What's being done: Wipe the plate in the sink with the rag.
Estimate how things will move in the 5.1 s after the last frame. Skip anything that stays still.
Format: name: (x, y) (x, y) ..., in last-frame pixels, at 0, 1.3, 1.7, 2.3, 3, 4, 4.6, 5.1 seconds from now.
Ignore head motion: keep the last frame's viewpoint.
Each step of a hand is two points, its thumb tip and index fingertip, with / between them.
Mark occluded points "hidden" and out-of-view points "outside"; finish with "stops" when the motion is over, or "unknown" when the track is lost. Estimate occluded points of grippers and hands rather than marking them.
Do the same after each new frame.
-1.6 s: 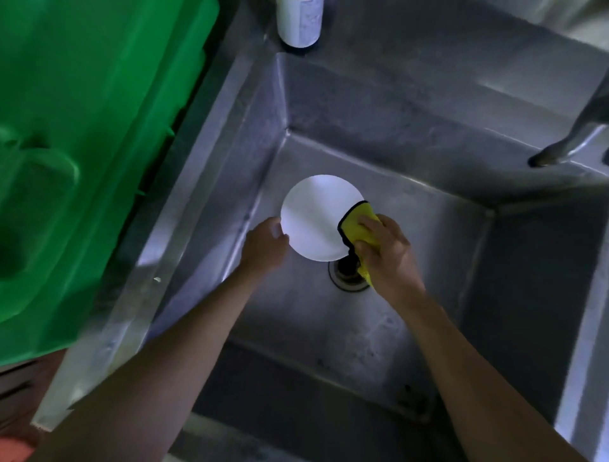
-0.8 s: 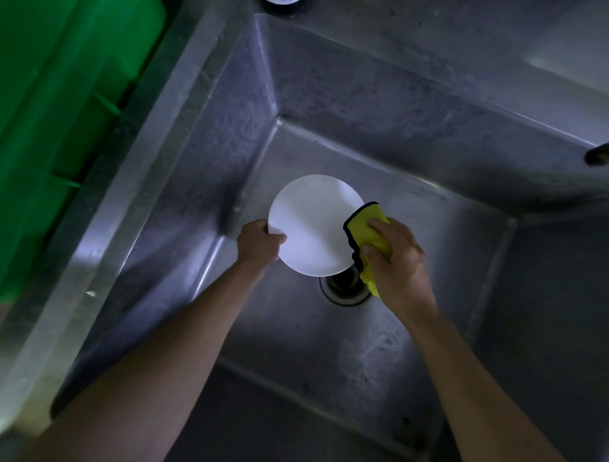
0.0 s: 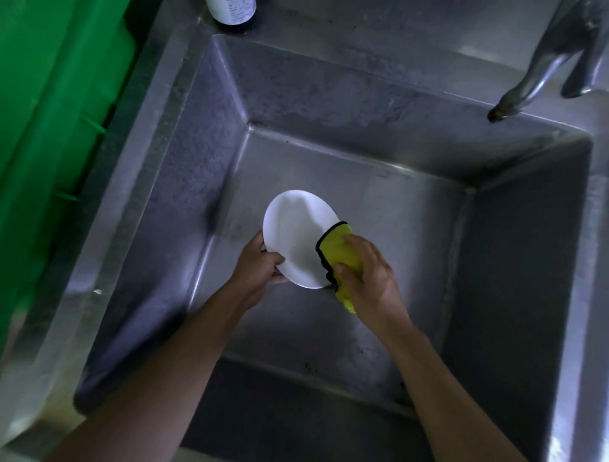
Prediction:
white round plate: (303, 239) (396, 417) (331, 330) (365, 272) (341, 451) (360, 458) (293, 380) (313, 302)
yellow rag with black trim: (339, 257) (376, 245) (440, 250) (360, 305) (453, 268) (329, 308) (410, 264) (340, 299)
left hand: (281, 261)/(282, 228) (284, 361)/(325, 295) (269, 351)/(301, 269) (273, 340)/(299, 270) (255, 402)/(304, 321) (250, 404)/(293, 330) (229, 383)/(266, 296) (252, 356)/(272, 282)
right hand: (342, 267)/(344, 239) (337, 279)/(338, 196) (392, 267)/(408, 194) (310, 345)/(324, 256) (404, 270)/(429, 182) (281, 339)/(263, 251) (382, 278)/(405, 212) (293, 335)/(317, 264)

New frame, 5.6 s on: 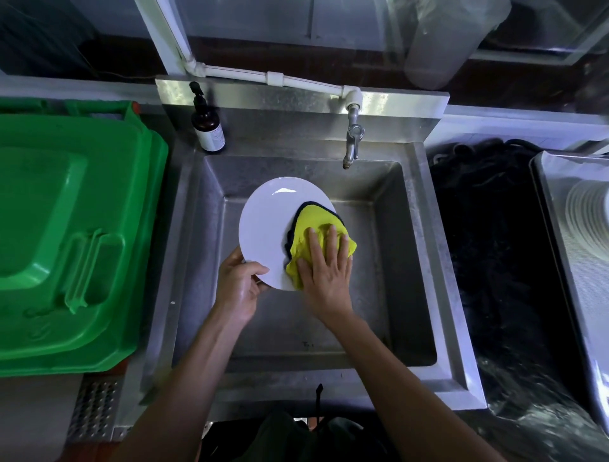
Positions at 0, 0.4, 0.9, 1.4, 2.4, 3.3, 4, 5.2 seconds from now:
white round plate: (287, 233) (292, 247) (293, 258) (296, 269) (293, 248) (280, 253) (285, 246) (299, 247)
yellow rag with black trim: (318, 240) (333, 239) (332, 237) (320, 239) (328, 244) (305, 266) (298, 254) (327, 230)
left hand: (266, 273)/(269, 244) (260, 279)/(269, 256) (259, 272)/(281, 245) (264, 265)/(294, 246) (278, 246)/(283, 247) (266, 256)/(266, 243) (271, 256)/(277, 242) (279, 261)/(284, 246)
right hand: (302, 259)/(314, 231) (330, 241)/(348, 209) (326, 237)/(328, 209) (328, 244)/(322, 225) (342, 257)/(336, 239) (302, 272)/(301, 242) (290, 255)/(290, 240) (330, 232)/(338, 214)

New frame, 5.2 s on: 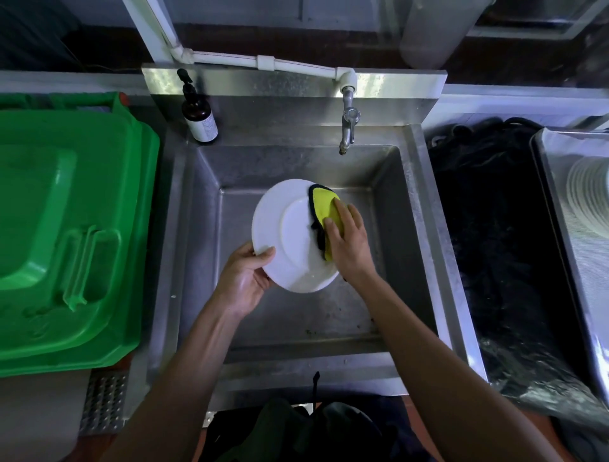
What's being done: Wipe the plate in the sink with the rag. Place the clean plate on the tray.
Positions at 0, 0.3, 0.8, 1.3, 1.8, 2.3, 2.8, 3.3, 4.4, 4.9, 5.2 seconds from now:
white round plate: (297, 235) (305, 254) (302, 273) (301, 247) (290, 209) (279, 207) (294, 230) (310, 226) outside outside outside
yellow rag with black trim: (325, 217) (311, 213) (304, 228) (304, 204) (323, 205) (312, 224) (327, 204) (346, 208) outside outside outside
left hand: (277, 251)/(282, 235) (284, 264)/(291, 249) (289, 267)/(296, 255) (281, 259)/(287, 238) (276, 230)/(278, 206) (263, 224)/(263, 210) (267, 242)/(273, 226) (297, 238)/(306, 229) (604, 193)/outside outside outside
right hand: (328, 219)/(336, 201) (318, 211)/(316, 192) (292, 238)/(287, 213) (314, 203)/(313, 187) (324, 214)/(332, 195) (307, 229)/(320, 210) (331, 205)/(334, 188) (347, 211)/(351, 190) outside outside outside

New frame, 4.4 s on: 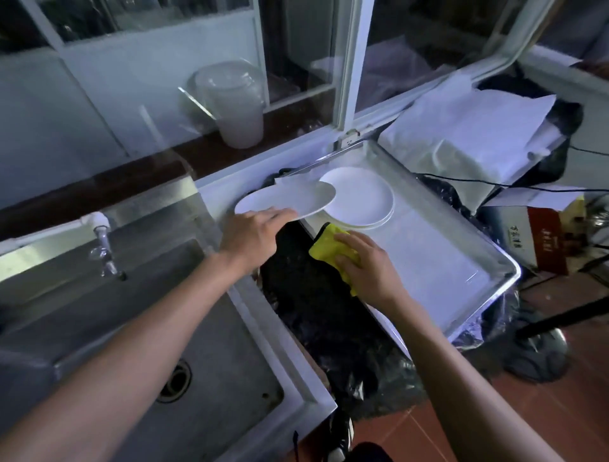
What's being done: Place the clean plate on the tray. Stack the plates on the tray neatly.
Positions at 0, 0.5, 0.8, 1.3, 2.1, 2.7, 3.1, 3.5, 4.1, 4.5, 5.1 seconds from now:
white round plate: (286, 199) (367, 186) (365, 187) (359, 193) stops
yellow rag with black trim: (334, 251) (392, 246) (399, 250) (385, 253) (365, 263) (290, 293) (271, 343) (280, 346) (277, 337) stops
left hand: (261, 230)/(290, 215) (348, 213)/(370, 204) (354, 211)/(371, 201) (351, 219)/(369, 205) (348, 220)/(345, 217) (250, 292)/(253, 282) (221, 346)/(219, 328) (223, 353)/(224, 336) (248, 319)/(253, 318) (299, 242)/(302, 231) (332, 199)/(326, 185)
right hand: (340, 258)/(335, 235) (403, 249)/(398, 230) (410, 252)/(406, 235) (396, 255)/(392, 240) (373, 264)/(369, 248) (300, 296)/(286, 276) (268, 353)/(251, 343) (275, 373)/(256, 351) (297, 315)/(291, 297) (357, 241)/(357, 223) (381, 197)/(385, 183)

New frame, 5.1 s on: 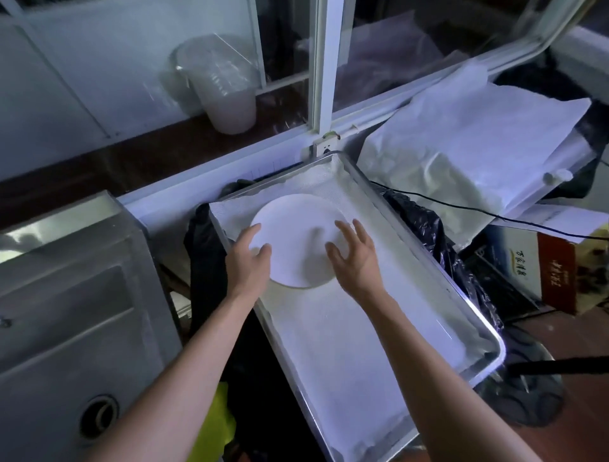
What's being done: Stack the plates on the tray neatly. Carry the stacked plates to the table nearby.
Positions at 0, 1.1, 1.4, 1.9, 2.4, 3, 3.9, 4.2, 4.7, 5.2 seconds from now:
white round plate: (300, 240) (303, 235) (307, 230) (305, 236) (304, 237) (308, 236) (334, 320) (361, 420) outside hidden
stack of white plates: (300, 242) (302, 238) (306, 234) (304, 239) (304, 240) (307, 239) (333, 320) (360, 414) outside hidden
left hand: (264, 245)/(260, 224) (278, 247)/(279, 228) (280, 238)/(283, 219) (277, 244)/(281, 228) (276, 246)/(281, 234) (280, 244)/(285, 226) (304, 311)/(298, 284) (330, 396)/(327, 359) outside unknown
right hand: (329, 245)/(338, 224) (330, 227)/(329, 210) (335, 227)/(333, 210) (330, 233)/(330, 217) (332, 233)/(333, 214) (335, 230)/(336, 212) (362, 324)/(371, 300) (399, 436)/(418, 410) outside unknown

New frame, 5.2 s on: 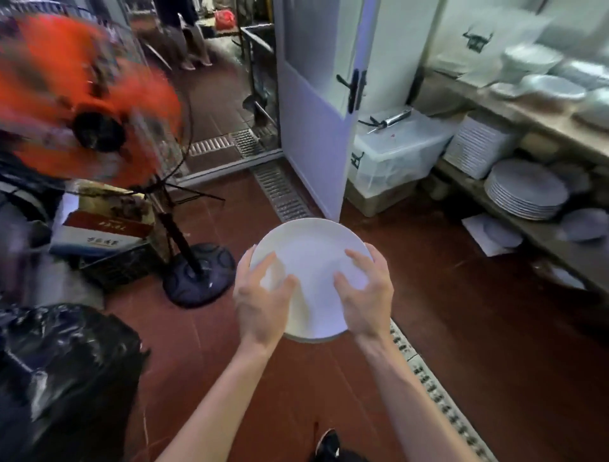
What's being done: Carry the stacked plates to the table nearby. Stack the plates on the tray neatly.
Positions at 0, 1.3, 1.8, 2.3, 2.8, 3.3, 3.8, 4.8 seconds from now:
white round plate: (311, 278) (578, 191) outside outside outside outside outside outside
stack of white plates: (311, 281) (577, 192) outside outside outside outside outside outside
left hand: (291, 276)/(275, 254) (562, 182)/(559, 166) outside outside outside outside outside outside
right hand: (337, 275)/(343, 252) (602, 201)/outside outside outside outside outside outside outside

